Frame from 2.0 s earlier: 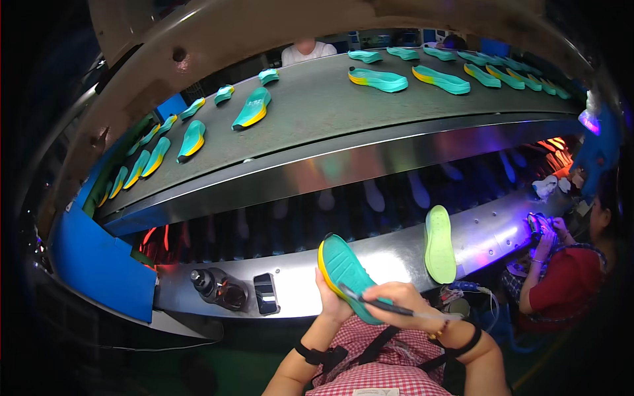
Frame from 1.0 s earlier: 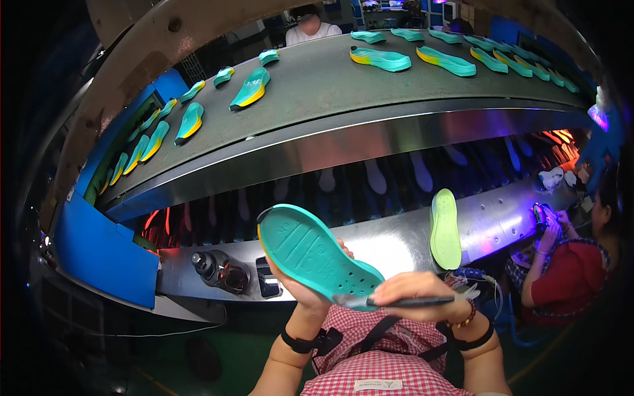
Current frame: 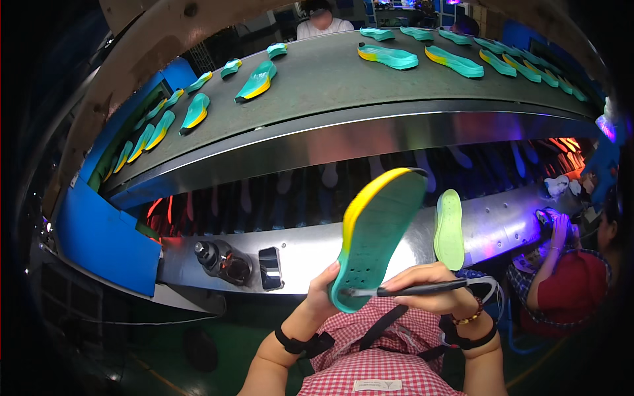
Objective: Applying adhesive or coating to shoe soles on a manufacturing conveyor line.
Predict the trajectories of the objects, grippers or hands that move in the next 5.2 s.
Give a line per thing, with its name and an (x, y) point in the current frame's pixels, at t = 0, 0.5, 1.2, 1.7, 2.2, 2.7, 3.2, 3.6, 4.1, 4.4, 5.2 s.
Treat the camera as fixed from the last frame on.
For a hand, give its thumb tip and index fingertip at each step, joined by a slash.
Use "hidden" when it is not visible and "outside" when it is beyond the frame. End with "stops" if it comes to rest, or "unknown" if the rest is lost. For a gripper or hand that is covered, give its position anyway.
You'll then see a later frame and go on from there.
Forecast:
teal and yellow shoe sole: (374, 238) (393, 271) (381, 274) (370, 274) (356, 268) (355, 255) (361, 237) (390, 218) (396, 214) (430, 252) (415, 268)
black glue brush with tube: (411, 290) (421, 321) (436, 286) (420, 280) (417, 316) (418, 307) (440, 282) (438, 290) (447, 295) (458, 290) (471, 289)
left hand: (330, 261)/(362, 251) (356, 275)/(378, 280) (336, 269)/(362, 271) (335, 251)/(382, 250) (315, 252)/(363, 242) (311, 243)/(360, 225) (312, 232)/(364, 209) (350, 249)/(387, 231) (348, 239)/(387, 224) (399, 253)/(416, 248) (398, 259)/(406, 259)
right hand: (399, 301)/(391, 287) (416, 328)/(400, 323) (429, 294)/(420, 282) (410, 286)/(405, 276) (407, 322)/(403, 314) (411, 316)/(402, 306) (435, 291)/(427, 282) (431, 302)/(422, 290) (441, 309)/(435, 297) (447, 309)/(434, 303) (464, 292)/(449, 289)

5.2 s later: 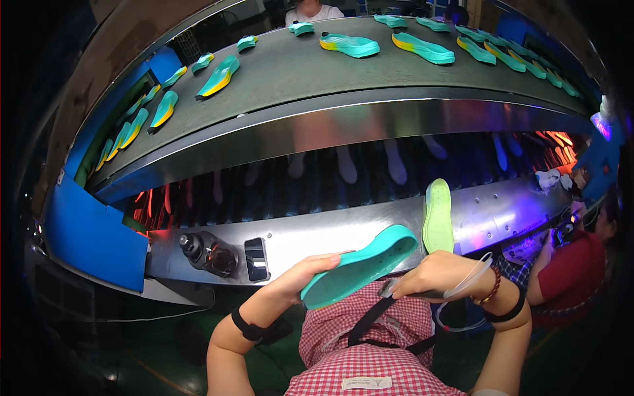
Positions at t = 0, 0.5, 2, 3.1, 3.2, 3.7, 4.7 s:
teal and yellow shoe sole: (362, 267) (374, 243) (360, 233) (331, 132) (293, 66) (284, 61) (284, 61)
teal and yellow shoe sole: (350, 45) (350, 45) (350, 45) (350, 45) (350, 45) (350, 45) (366, 55)
black glue brush with tube: (421, 294) (395, 282) (402, 238) (459, 259) (461, 257) (471, 236) (469, 244)
left hand: (342, 257)/(356, 256) (342, 243)/(364, 234) (334, 243)/(357, 232) (281, 155)/(320, 139) (255, 87)/(293, 68) (373, 71)/(347, 55) (367, 70)/(361, 66)
right hand: (414, 297)/(396, 292) (386, 291)/(374, 280) (395, 235)/(393, 227) (450, 256)/(454, 250) (451, 252)/(457, 244) (467, 240)/(470, 227) (462, 247)/(463, 236)

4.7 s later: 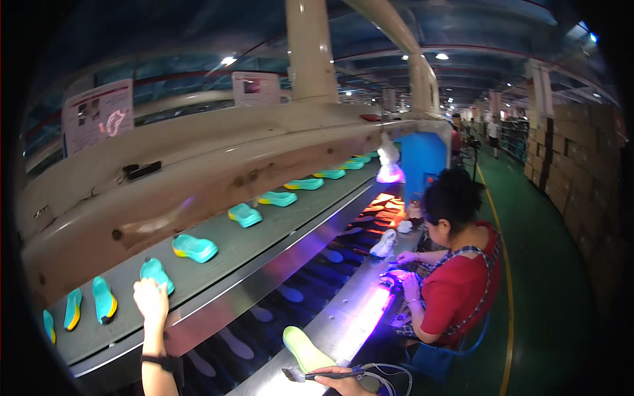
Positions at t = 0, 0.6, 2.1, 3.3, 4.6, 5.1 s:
teal and yellow shoe sole: (156, 276) (165, 328) outside (237, 382) outside outside
black glue brush with tube: (323, 375) (326, 367) (286, 395) outside (334, 390) (315, 392)
left hand: (162, 288)/(156, 287) (261, 372)/(264, 354) outside outside/(247, 390) outside outside/(268, 383)
right hand: (319, 381)/(313, 374) (313, 382)/(306, 375) outside outside outside outside/(302, 393)

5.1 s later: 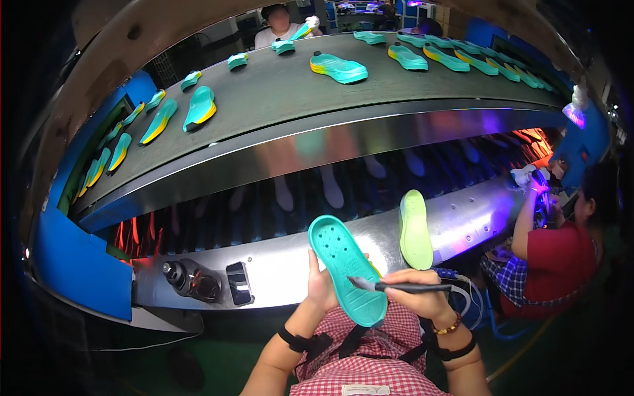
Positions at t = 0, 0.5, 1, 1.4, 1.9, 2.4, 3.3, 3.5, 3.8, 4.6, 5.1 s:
teal and yellow shoe sole: (348, 270) (341, 268) (325, 251) (347, 229) (355, 224) (395, 276) (403, 286) (369, 257) (257, 104) (260, 91) (260, 91)
black glue brush with tube: (401, 287) (392, 298) (411, 300) (407, 297) (406, 318) (423, 321) (455, 281) (440, 298) (439, 246) (424, 236) (438, 235)
left hand: (310, 250)/(358, 246) (301, 252)/(346, 238) (285, 237)/(337, 221) (311, 254)/(350, 234) (312, 242)/(349, 232) (372, 266)/(384, 270) (381, 281)/(395, 282) (337, 263)/(354, 257) (233, 126)/(266, 113) (337, 102)/(326, 94) (344, 101)/(335, 97)
right hand: (391, 293)/(388, 281) (377, 310)/(373, 296) (398, 314)/(393, 302) (387, 312)/(383, 300) (390, 330)/(383, 319) (417, 324)/(399, 320) (442, 282)/(442, 272) (439, 292)/(438, 281) (435, 243)/(435, 238) (429, 241)/(413, 237) (439, 243)/(417, 245)

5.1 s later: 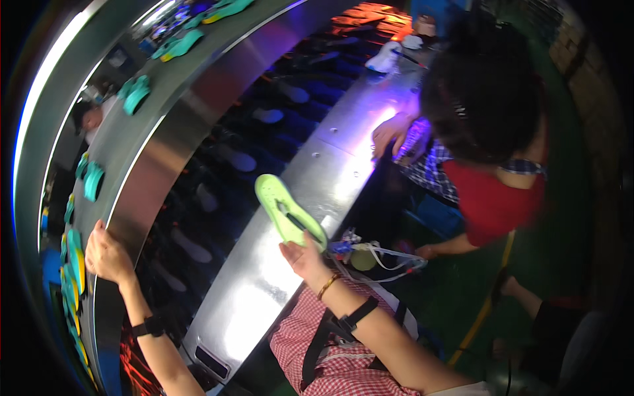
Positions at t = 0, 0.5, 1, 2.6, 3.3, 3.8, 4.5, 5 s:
green sealed drink cup: hidden hidden hidden hidden (380, 93) (380, 93) (345, 132) (342, 115)
right hand: (306, 232)/(289, 244) (414, 307)/(416, 302) (414, 320)/(417, 308) (407, 342)/(397, 339) (371, 197)/(364, 189) (356, 168)/(359, 167) (339, 145)/(355, 122) (336, 124)/(358, 97)

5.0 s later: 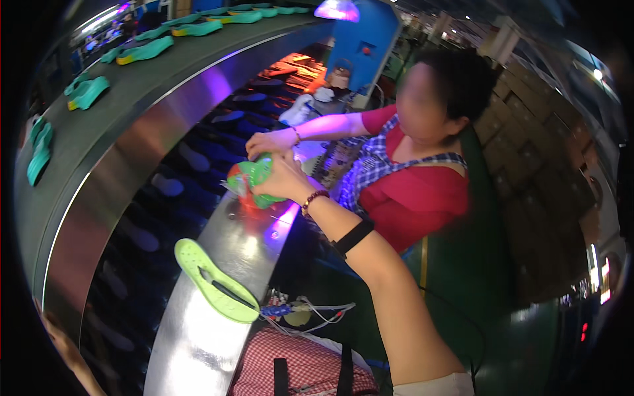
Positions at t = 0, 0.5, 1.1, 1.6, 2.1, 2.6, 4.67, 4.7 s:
green sealed drink cup: (263, 182) (253, 253) (249, 255) (251, 258) (253, 252) (256, 249) (200, 375) (188, 377)
right hand: (257, 192)/(276, 162) (260, 276)/(252, 224) (252, 280)/(243, 231) (249, 257)/(245, 229) (250, 256)/(250, 232) (216, 180)/(223, 164) (269, 377)/(257, 356) (271, 376)/(261, 355)

